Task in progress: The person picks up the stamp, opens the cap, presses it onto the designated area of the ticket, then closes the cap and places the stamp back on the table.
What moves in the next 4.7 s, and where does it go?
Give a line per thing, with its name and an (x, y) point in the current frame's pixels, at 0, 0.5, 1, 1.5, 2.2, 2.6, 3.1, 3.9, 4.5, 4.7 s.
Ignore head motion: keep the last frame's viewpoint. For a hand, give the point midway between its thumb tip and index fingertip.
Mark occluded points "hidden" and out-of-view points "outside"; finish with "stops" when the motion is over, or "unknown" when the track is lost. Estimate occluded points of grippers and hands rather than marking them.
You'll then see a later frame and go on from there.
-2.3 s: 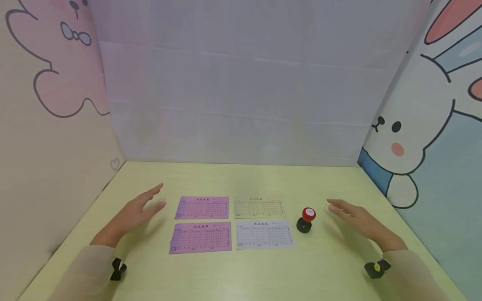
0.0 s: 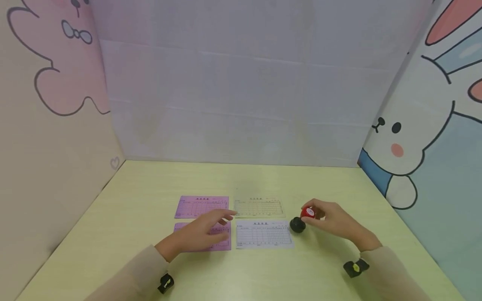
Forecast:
red-handled stamp with black base: (304, 218) (287, 220) (277, 220) (272, 220) (269, 220) (283, 220) (280, 218) (284, 217) (288, 215) (291, 217)
round black stamp cap: (295, 227) (275, 224) (263, 222) (257, 220) (253, 219) (239, 208) (242, 214) (242, 213) (248, 215) (251, 213)
left hand: (232, 224) (245, 221) (255, 220) (258, 219) (258, 221) (243, 211) (246, 215) (244, 215) (249, 214) (251, 213)
right hand: (301, 216) (290, 221) (281, 222) (276, 221) (272, 222) (286, 219) (284, 218) (286, 216) (289, 214) (291, 214)

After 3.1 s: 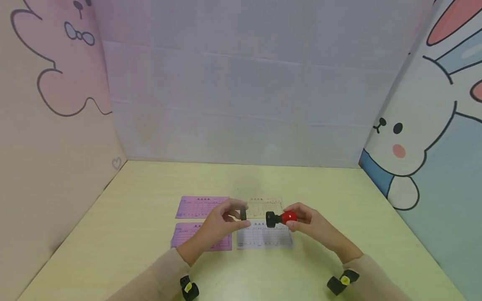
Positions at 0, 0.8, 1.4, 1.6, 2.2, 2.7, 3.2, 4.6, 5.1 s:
red-handled stamp with black base: (281, 218) (285, 217) (289, 216) (292, 218) (305, 216) (320, 217) (334, 214) (329, 210) (318, 208)
round black stamp cap: (243, 214) (243, 214) (248, 215) (251, 214) (269, 218) (291, 228) (304, 233) stops
left hand: (247, 215) (244, 215) (250, 215) (252, 213) (271, 217) (293, 228) (307, 235) (299, 226) (272, 206)
right hand: (285, 218) (287, 217) (290, 215) (292, 214) (303, 213) (319, 212) (333, 209) (328, 205) (318, 203)

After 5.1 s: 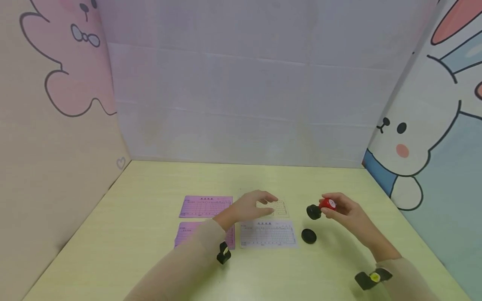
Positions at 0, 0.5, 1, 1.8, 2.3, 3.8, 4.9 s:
red-handled stamp with black base: (321, 208) (312, 206) (305, 205) (280, 201) (255, 197) (224, 204) (221, 205)
left hand: (275, 206) (237, 195) (201, 194) (187, 204) (187, 205) unknown
right hand: (321, 203) (312, 201) (306, 201) (279, 197) (252, 192) (217, 198) (214, 199)

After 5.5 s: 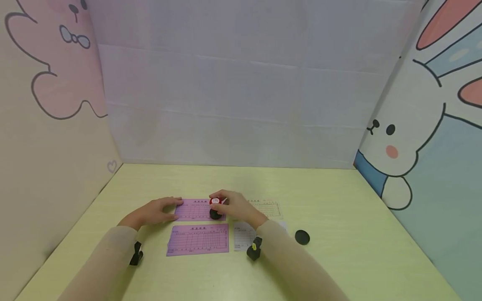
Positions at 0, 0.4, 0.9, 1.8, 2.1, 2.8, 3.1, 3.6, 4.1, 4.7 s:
red-handled stamp with black base: (215, 208) (215, 208) (216, 208) (216, 208) (216, 208) (216, 208) (216, 208) (217, 207) (227, 202) (247, 197)
right hand: (209, 202) (209, 203) (209, 203) (208, 203) (208, 203) (209, 202) (208, 202) (210, 200) (222, 195) (241, 190)

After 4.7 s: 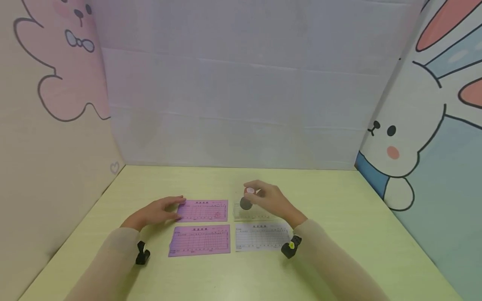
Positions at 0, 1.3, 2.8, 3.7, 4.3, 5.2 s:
red-handled stamp with black base: (248, 198) (274, 200) (278, 205) stops
left hand: (183, 208) (230, 205) (237, 211) stops
right hand: (243, 191) (270, 193) (272, 199) stops

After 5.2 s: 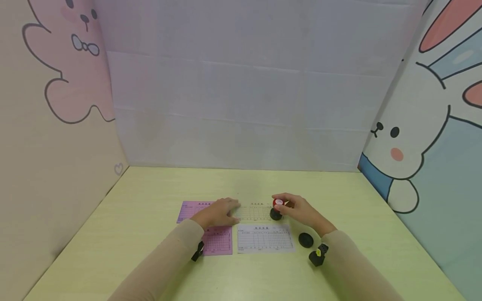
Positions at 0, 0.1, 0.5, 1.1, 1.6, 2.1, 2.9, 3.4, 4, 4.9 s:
red-handled stamp with black base: (277, 209) (277, 209) (277, 209) (277, 209) (277, 209) (277, 208) (277, 209) (277, 208) (277, 208) (284, 201)
right hand: (272, 203) (272, 203) (272, 203) (272, 204) (272, 204) (272, 203) (272, 203) (272, 203) (272, 202) (281, 195)

